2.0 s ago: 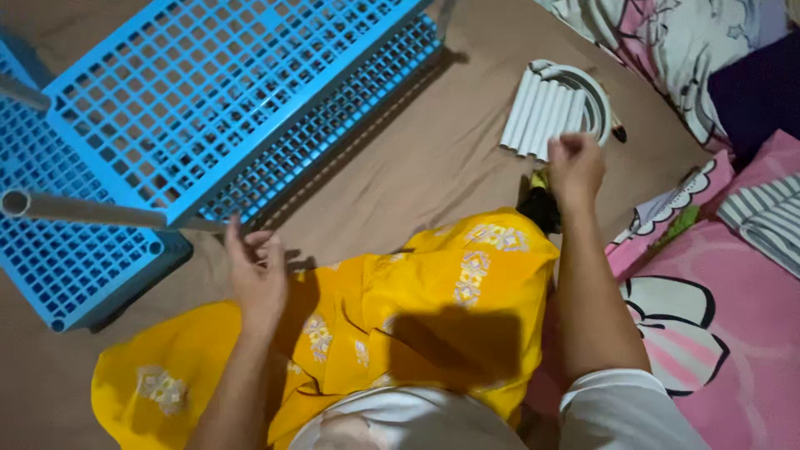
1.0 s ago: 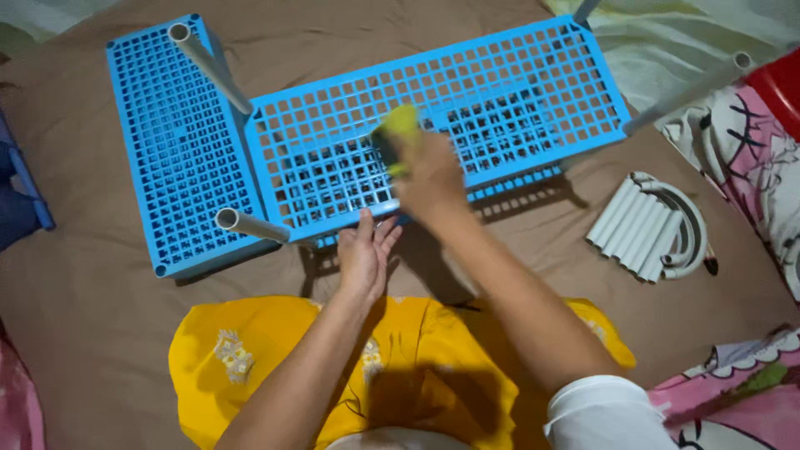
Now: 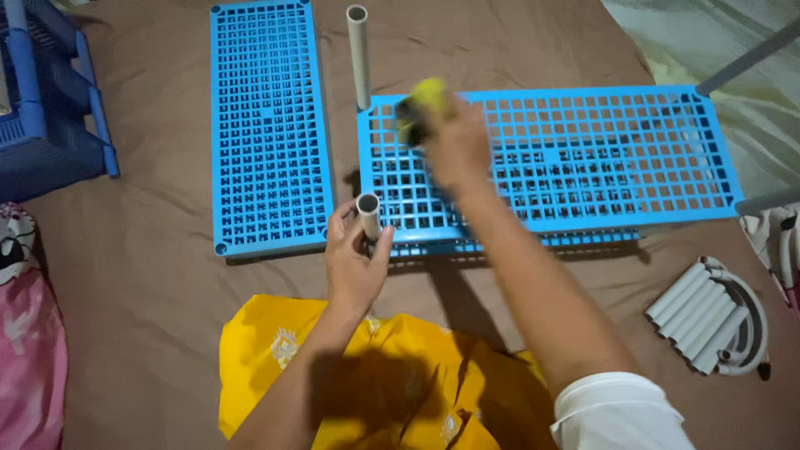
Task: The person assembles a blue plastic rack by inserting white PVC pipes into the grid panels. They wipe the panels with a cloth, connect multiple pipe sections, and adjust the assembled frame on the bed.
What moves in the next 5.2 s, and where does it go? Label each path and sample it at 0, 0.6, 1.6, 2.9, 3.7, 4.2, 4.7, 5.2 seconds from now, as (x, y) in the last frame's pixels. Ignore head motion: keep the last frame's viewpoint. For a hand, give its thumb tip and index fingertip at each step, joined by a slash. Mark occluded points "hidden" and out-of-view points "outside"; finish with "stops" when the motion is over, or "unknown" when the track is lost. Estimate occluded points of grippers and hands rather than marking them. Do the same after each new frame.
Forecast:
blue two-shelf rack with white pipes: (544, 162) (547, 164) (520, 173) (535, 178) (556, 174) (512, 120) (510, 126) (506, 115)
yellow-green and black cloth: (422, 110) (415, 136) (683, 123) (646, 335) (667, 365) stops
left hand: (389, 231)/(376, 209) (390, 234)/(378, 207) (531, 275)/(538, 215) (499, 268)/(507, 229) (408, 220)/(394, 189) (437, 212)/(424, 185) (376, 215)/(395, 215) (425, 240)/(416, 231)
right hand: (435, 136)/(420, 99) (436, 162)/(418, 138) (677, 152)/(690, 120) (636, 329)/(673, 306) (598, 223)/(604, 207) (598, 163)/(566, 170) (534, 168)/(528, 165) (492, 167)/(533, 144)

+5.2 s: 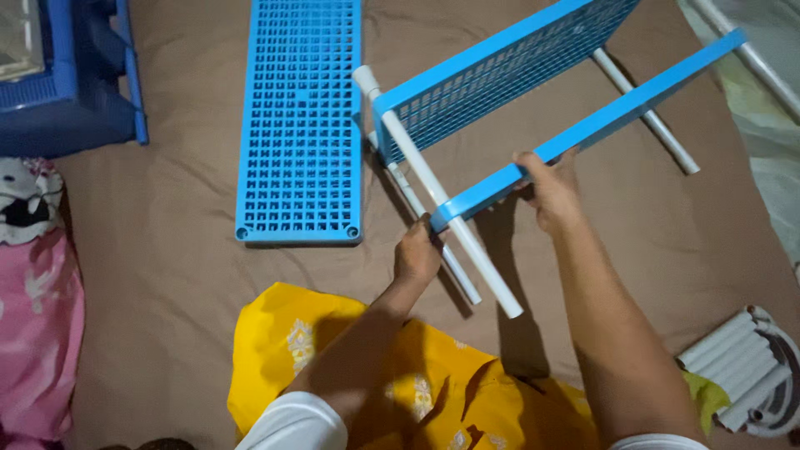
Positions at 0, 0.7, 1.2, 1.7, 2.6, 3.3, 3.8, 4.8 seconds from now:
blue two-shelf rack with white pipes: (538, 106) (525, 121) (525, 121) (525, 121) (525, 121) (525, 121) (501, 123) (543, 110)
blue plastic grid panel: (302, 98) (302, 98) (310, 106) (307, 106) (292, 85) outside (679, 221) (677, 233)
left hand: (442, 231)/(433, 221) (405, 224)/(404, 216) (264, 204)/(247, 195) (278, 216)/(265, 205) (265, 215)/(263, 201) (421, 220)/(426, 212) (451, 218)/(448, 208) (290, 209)/(278, 208)
right hand: (518, 161)/(564, 139) (537, 142)/(556, 121) (364, 217)/(376, 207) (359, 217)/(369, 191) (355, 166)/(377, 156) (750, 255)/(732, 255) (640, 291)/(640, 301) (397, 220)/(403, 215)

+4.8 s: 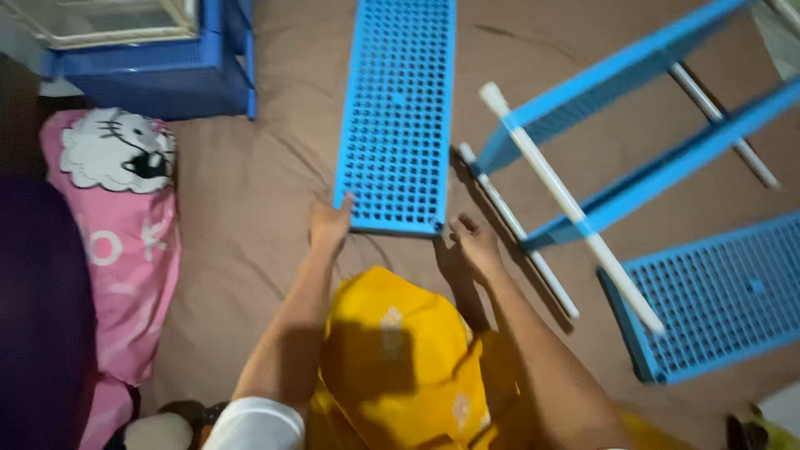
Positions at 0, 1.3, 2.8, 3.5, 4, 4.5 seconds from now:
blue two-shelf rack with white pipes: (631, 125) (638, 130) (595, 133) (581, 121) (571, 129) (559, 128)
blue plastic grid panel: (744, 290) (744, 290) (744, 290) outside (779, 195) (758, 210)
left hand: (351, 196)/(339, 195) (578, 209)/(576, 215) (622, 292)/(624, 258) (610, 287)/(584, 266) (608, 286)/(581, 263) (617, 272)/(597, 243)
right hand: (454, 222)/(459, 218) (638, 332)/(642, 329) (647, 305)/(681, 267) (779, 323)/outside (700, 305)/(765, 288) (702, 305)/(719, 275)

